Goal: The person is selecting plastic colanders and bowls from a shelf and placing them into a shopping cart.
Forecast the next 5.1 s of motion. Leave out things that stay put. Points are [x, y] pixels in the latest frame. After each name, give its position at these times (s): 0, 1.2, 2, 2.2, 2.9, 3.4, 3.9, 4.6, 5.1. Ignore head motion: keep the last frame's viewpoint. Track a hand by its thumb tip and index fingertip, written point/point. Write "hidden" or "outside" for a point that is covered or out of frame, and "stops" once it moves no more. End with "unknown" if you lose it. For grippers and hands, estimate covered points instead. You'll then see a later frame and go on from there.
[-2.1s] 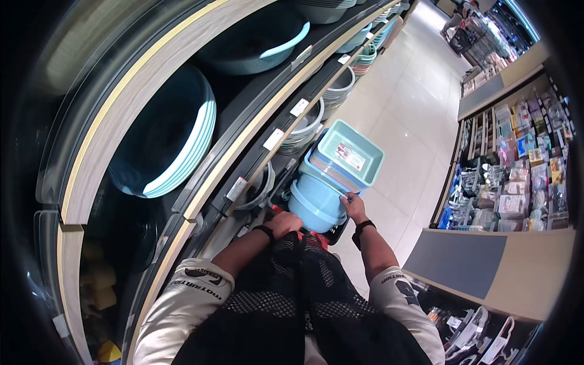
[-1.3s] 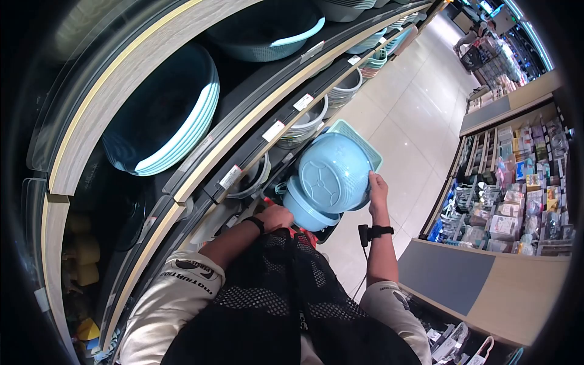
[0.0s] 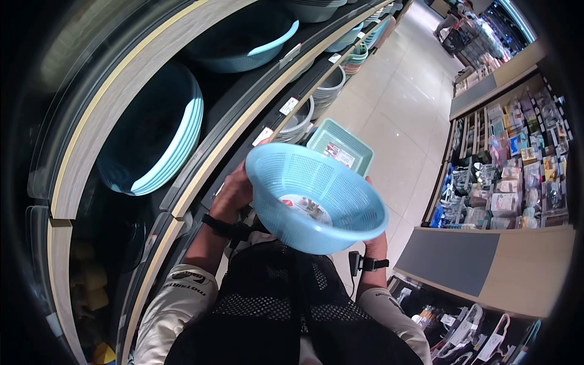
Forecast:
light blue round plastic colander: [316, 198] [305, 44] [242, 52] [241, 44] stops
light blue round plastic colander: [300, 210] [300, 210] [300, 210] [300, 210] [308, 204] [308, 205] [310, 201] [308, 197] [313, 177]
left hand: [258, 159]/[266, 150] [282, 234]/[286, 223] stops
right hand: [369, 205]/[367, 185] [352, 90]/[378, 73] [248, 48]/[274, 21] [264, 59]/[287, 28] [316, 217]/[320, 213] [311, 213]/[316, 210] [314, 205]/[316, 203] [315, 192]/[318, 192] [338, 159]/[340, 162]

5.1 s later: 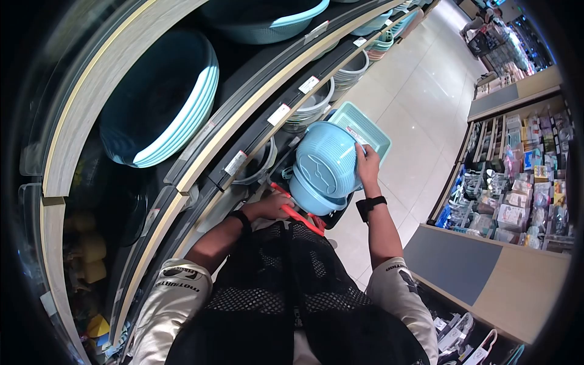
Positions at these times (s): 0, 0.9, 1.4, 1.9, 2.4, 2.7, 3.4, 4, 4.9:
light blue round plastic colander: [329, 161] [319, 164] [329, 161] [335, 158] [335, 152] [367, 105] [332, 4] [284, 18] [264, 10]
light blue round plastic colander: [313, 200] [313, 200] [313, 200] [313, 200] [313, 200] [313, 200] [313, 200] [313, 200] [318, 188]
left hand: [288, 218]/[292, 207] [274, 138]/[280, 148] [315, 208]/[305, 199] [307, 212]/[307, 209] [298, 207]/[302, 203] [303, 186]/[295, 178] [289, 221]/[296, 207] [285, 217]/[293, 207] [287, 222]/[294, 209]
right hand: [358, 145]/[358, 148] [365, 173]/[355, 168] [381, 172]/[361, 165] [410, 168]/[386, 158] [380, 212]/[394, 176] [404, 169]/[429, 157] [346, 32]/[372, 20] [273, 17]/outside [323, 203]/[327, 200]

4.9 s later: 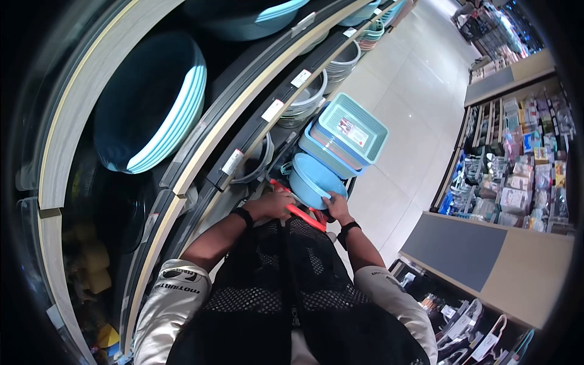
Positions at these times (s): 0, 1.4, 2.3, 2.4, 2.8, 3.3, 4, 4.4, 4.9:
light blue round plastic colander: [318, 182] [322, 171] [342, 146] [341, 145] [340, 143] [344, 168] [322, 168] [366, 99] outside
left hand: [288, 218]/[294, 204] [288, 217]/[294, 204] [293, 218]/[297, 197] [297, 209]/[296, 189] [300, 163]/[303, 150] [282, 168]/[285, 167] [258, 122]/[258, 109] [298, 170]/[299, 153] [297, 216]/[296, 208]
right hand: [323, 197]/[327, 193] [336, 169]/[339, 171] [388, 162]/[377, 156] [385, 166]/[373, 157] [378, 172]/[359, 163] [389, 169]/[377, 159] [384, 204]/[392, 170] [427, 150]/[443, 141] [410, 46]/[434, 34]

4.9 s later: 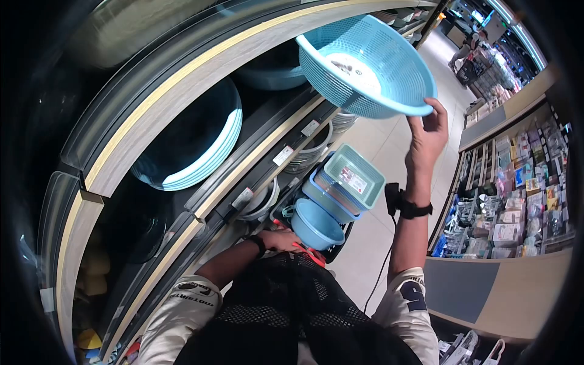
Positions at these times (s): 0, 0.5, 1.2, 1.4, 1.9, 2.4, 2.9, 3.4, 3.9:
light blue round plastic colander: [367, 68] [300, 51] [279, 63] stops
light blue round plastic colander: [318, 224] [318, 224] [318, 224] [319, 222] [324, 224] [331, 217] [344, 199] [344, 198] [336, 187]
left hand: [300, 253]/[299, 246] [296, 248]/[296, 245] [299, 253]/[298, 244] [299, 253]/[297, 244] [300, 252]/[295, 246] [300, 253]/[295, 245] [303, 240]/[301, 235] [289, 181]/[306, 186] [292, 178]/[295, 185]
right hand: [406, 109]/[424, 98] [307, 47]/[327, 38] [329, 191]/[329, 190] [319, 237]/[325, 231] [320, 236]/[324, 235] [337, 215]/[338, 214] [373, 206]/[371, 204] [371, 217]/[360, 210] [367, 211]/[354, 205]

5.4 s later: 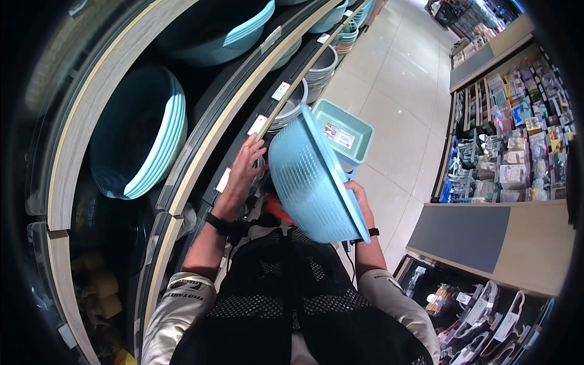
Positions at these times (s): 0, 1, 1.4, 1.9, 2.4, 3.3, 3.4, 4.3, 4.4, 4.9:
light blue round plastic colander: [315, 178] [316, 81] [316, 26] outside [241, 5] [223, 27] [221, 29] [218, 22] stops
light blue round plastic colander: [305, 196] [305, 196] [305, 196] [305, 196] [305, 196] [305, 196] [305, 196] [315, 190] [316, 191] [326, 177]
left hand: [246, 146]/[255, 136] [285, 185]/[289, 179] [291, 225]/[293, 212] [287, 226]/[293, 214] [282, 224]/[292, 212] [281, 223]/[293, 211] [279, 223]/[292, 212] [290, 227]/[290, 216] [290, 227]/[289, 216] [296, 225]/[294, 209]
right hand: [348, 181]/[332, 179] [374, 109]/[368, 97] [388, 47]/[378, 46] outside outside [253, 6]/[266, 3] [263, 5]/outside [312, 207]/[317, 202] [312, 206]/[317, 202] [356, 172]/[349, 176]

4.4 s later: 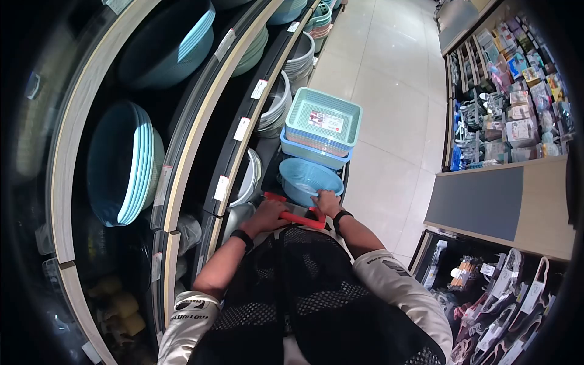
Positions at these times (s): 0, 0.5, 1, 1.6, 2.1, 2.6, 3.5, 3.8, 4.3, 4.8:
light blue round plastic colander: [310, 182] [310, 167] [313, 161] [303, 150] [292, 131] [302, 99] outside outside [152, 51] [170, 57]
left hand: [288, 223]/[287, 213] [293, 221]/[290, 205] [276, 181]/[271, 173] [261, 169]/[257, 157] [248, 163]/[242, 146] [285, 192]/[285, 183] [293, 214]/[286, 213] [293, 214]/[286, 213] [294, 213]/[288, 210] [293, 212]/[289, 207]
right hand: [311, 198]/[316, 194] [347, 156]/[341, 161] [359, 165]/[341, 165] [342, 170]/[334, 158] [319, 162]/[313, 153] [310, 136]/[313, 117] [279, 31]/[256, 20] [235, 7]/[215, 0] [165, 38]/[139, 41] [172, 47]/[176, 40]

